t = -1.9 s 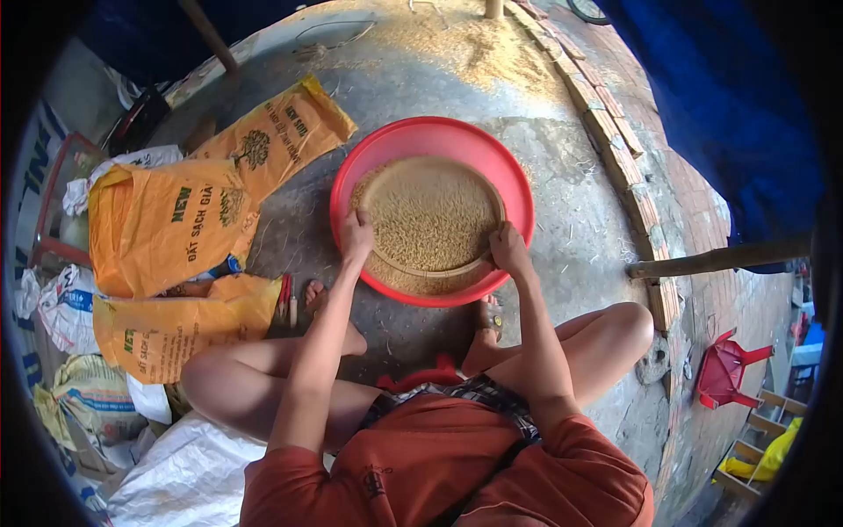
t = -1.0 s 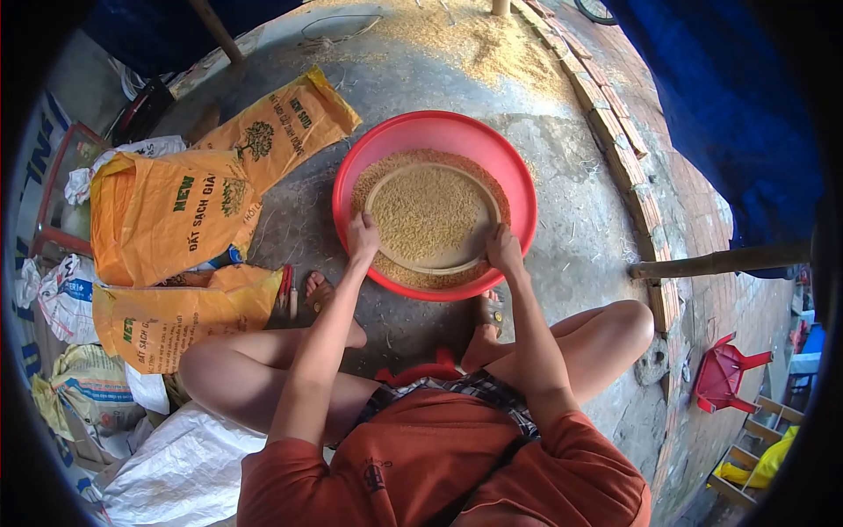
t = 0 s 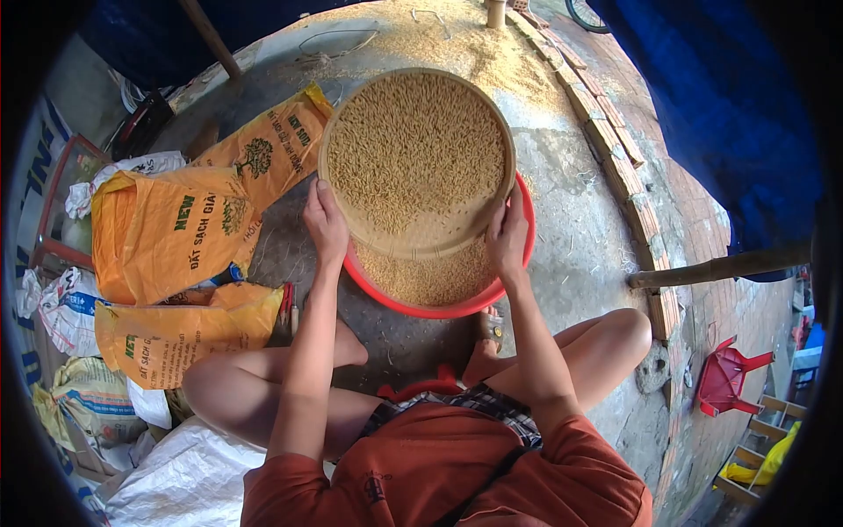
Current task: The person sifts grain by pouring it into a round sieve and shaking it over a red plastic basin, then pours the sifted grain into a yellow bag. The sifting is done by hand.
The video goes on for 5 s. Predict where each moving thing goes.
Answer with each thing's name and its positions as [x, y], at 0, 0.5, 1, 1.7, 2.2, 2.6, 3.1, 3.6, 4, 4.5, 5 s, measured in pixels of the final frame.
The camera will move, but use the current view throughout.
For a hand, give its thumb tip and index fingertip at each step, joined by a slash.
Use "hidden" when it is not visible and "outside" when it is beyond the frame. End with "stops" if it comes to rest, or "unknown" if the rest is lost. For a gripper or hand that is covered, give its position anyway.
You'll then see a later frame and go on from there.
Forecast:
round woven sieve: [416, 163] [418, 198] [419, 232] [422, 235] [421, 190] [427, 198] [422, 245] [426, 236] [426, 230] [427, 172] [422, 202]
left hand: [325, 184]/[335, 182] [340, 200]/[346, 205] [349, 224]/[353, 232] [354, 225]/[357, 232] [341, 191]/[345, 190] [345, 197]/[353, 200] [357, 232]/[357, 240] [359, 225]/[359, 228] [365, 214]/[363, 220] [335, 185]/[344, 185] [346, 202]/[351, 205]
right hand: [498, 201]/[499, 194] [490, 215]/[493, 203] [482, 237]/[486, 241] [486, 239]/[487, 238] [493, 215]/[498, 202] [500, 224]/[503, 217] [477, 253]/[483, 254] [481, 255]/[488, 253] [488, 242]/[489, 250] [508, 215]/[523, 192] [493, 227]/[498, 218]

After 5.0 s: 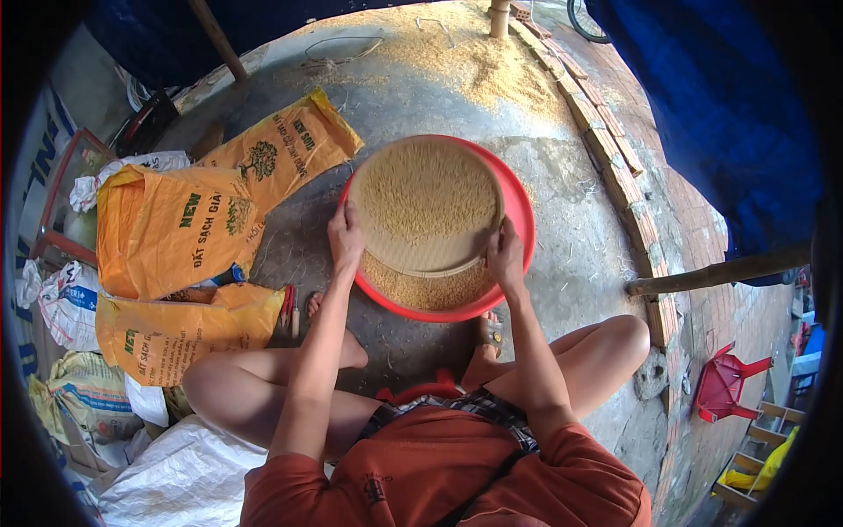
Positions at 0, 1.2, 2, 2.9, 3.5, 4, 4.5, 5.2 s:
round woven sieve: [425, 207] [424, 225] [426, 172] [425, 232] [424, 220] [427, 169] [431, 178] [431, 170]
left hand: [351, 205]/[355, 208] [354, 219]/[357, 223] [335, 186]/[345, 187] [357, 229]/[358, 232] [353, 216]/[356, 219] [339, 183]/[348, 182] stops
right hand: [495, 232]/[499, 223] [489, 239]/[492, 232] [501, 216]/[506, 197] [484, 248]/[490, 241] [489, 239]/[493, 236] [501, 215]/[509, 207] [506, 217]/[514, 198] [508, 216]/[518, 195]

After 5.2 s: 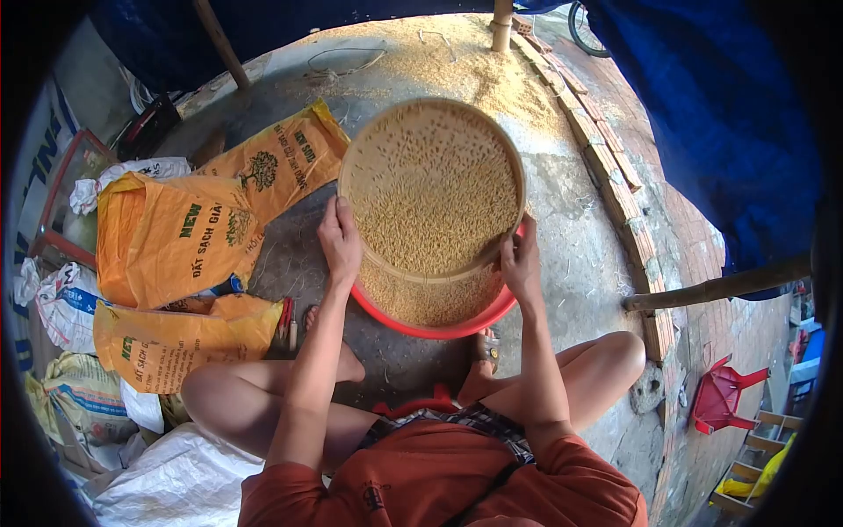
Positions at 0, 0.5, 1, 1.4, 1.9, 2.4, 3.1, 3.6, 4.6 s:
round woven sieve: [432, 190] [418, 233] [407, 239] [425, 244] [418, 249] [424, 223] [416, 249] [417, 218] [424, 187]
left hand: [343, 201]/[350, 198] [344, 228]/[354, 236] [337, 221]/[345, 225] [360, 235]/[362, 242] [351, 244]/[354, 249] [346, 226]/[351, 223] [348, 245]/[350, 247] [343, 221]/[346, 226] [333, 203]/[341, 202]
right hand: [507, 236]/[517, 215] [478, 248]/[484, 240] [471, 266]/[475, 263] [489, 262]/[495, 251] [481, 262]/[484, 256] [488, 248]/[489, 236] [478, 262]/[479, 250] [483, 239]/[487, 219] [505, 230]/[517, 209]

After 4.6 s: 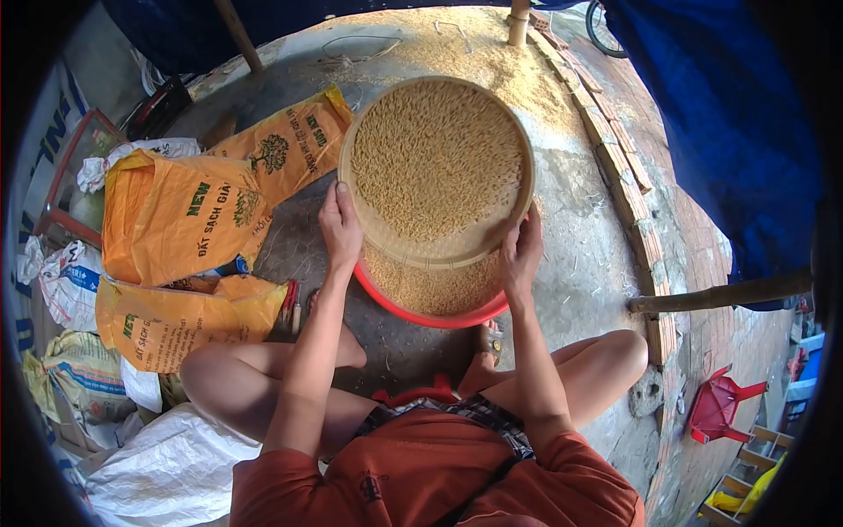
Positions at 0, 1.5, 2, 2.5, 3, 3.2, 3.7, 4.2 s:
round woven sieve: [436, 173] [435, 238] [444, 174] [437, 202] [430, 249] [438, 215] [423, 243] [431, 198]
left hand: [343, 185]/[351, 185] [367, 230]/[369, 236] [352, 188]/[359, 189] [358, 202]/[364, 206] [367, 235]/[367, 241] [366, 206]/[368, 206] [357, 231]/[360, 237] [354, 207]/[360, 208]
right hand: [515, 220]/[528, 200] [494, 257]/[498, 245] [524, 220]/[528, 197] [508, 233]/[511, 219] [488, 262]/[489, 260] [500, 246]/[507, 240] [473, 268]/[489, 264] [490, 245]/[504, 233]

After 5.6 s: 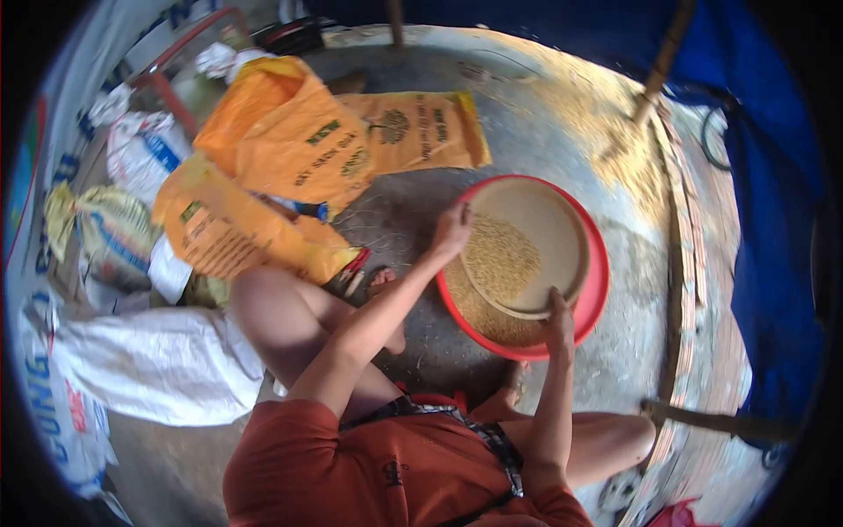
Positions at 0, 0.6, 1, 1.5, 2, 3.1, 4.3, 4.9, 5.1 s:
round woven sieve: [523, 249] [535, 242] [538, 244] [561, 235] [539, 119] [412, 57] [558, 272] [553, 277] [564, 281]
yellow printed soil bag: [290, 138] [290, 143] [305, 121] [395, 117] [388, 129] [385, 132] [420, 131] [304, 103] [306, 109]
left hand: [470, 207]/[469, 207] [327, 69]/[295, 46] [327, 119]/[329, 115] [436, 165]/[431, 161] [397, 116]/[387, 97] [374, 74]/[353, 53] [473, 210]/[465, 178] [221, 79]/[210, 84] [243, 72]/[218, 53]
right hand: [558, 290]/[551, 285] [560, 285]/[553, 276] [561, 286]/[555, 276] [585, 284]/[579, 273] [611, 175]/[594, 168] [447, 86]/[454, 64] [564, 306]/[566, 298] [559, 307]/[569, 302] [567, 309]/[575, 301]

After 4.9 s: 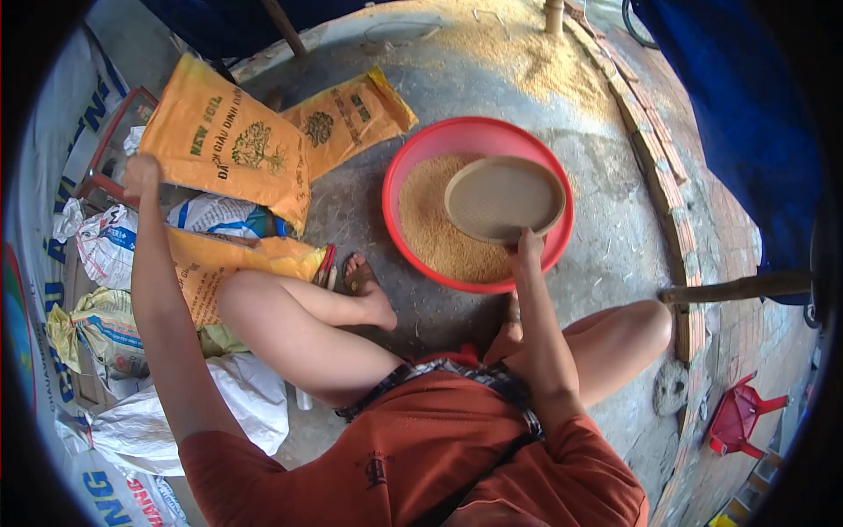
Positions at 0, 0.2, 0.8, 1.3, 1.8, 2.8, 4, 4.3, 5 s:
round woven sieve: [504, 200] [520, 201] [547, 182] [531, 205] [504, 233] [479, 205] [463, 196] [465, 195] [471, 159]
left hand: [145, 155]/[138, 163] [157, 142]/[131, 137] [409, 215]/[387, 183] [402, 220]/[385, 188] [400, 217]/[384, 188] [411, 176]/[406, 174] [396, 184]/[398, 184] [395, 185]/[399, 193] [389, 157]/[397, 164]
right hand: [522, 227]/[532, 218] [533, 226]/[539, 216] [561, 215]/[568, 203] [559, 210]/[560, 208] [530, 239]/[529, 240] [522, 227]/[511, 226] [521, 214]/[525, 212] [527, 210]/[529, 211] [543, 194]/[545, 185]

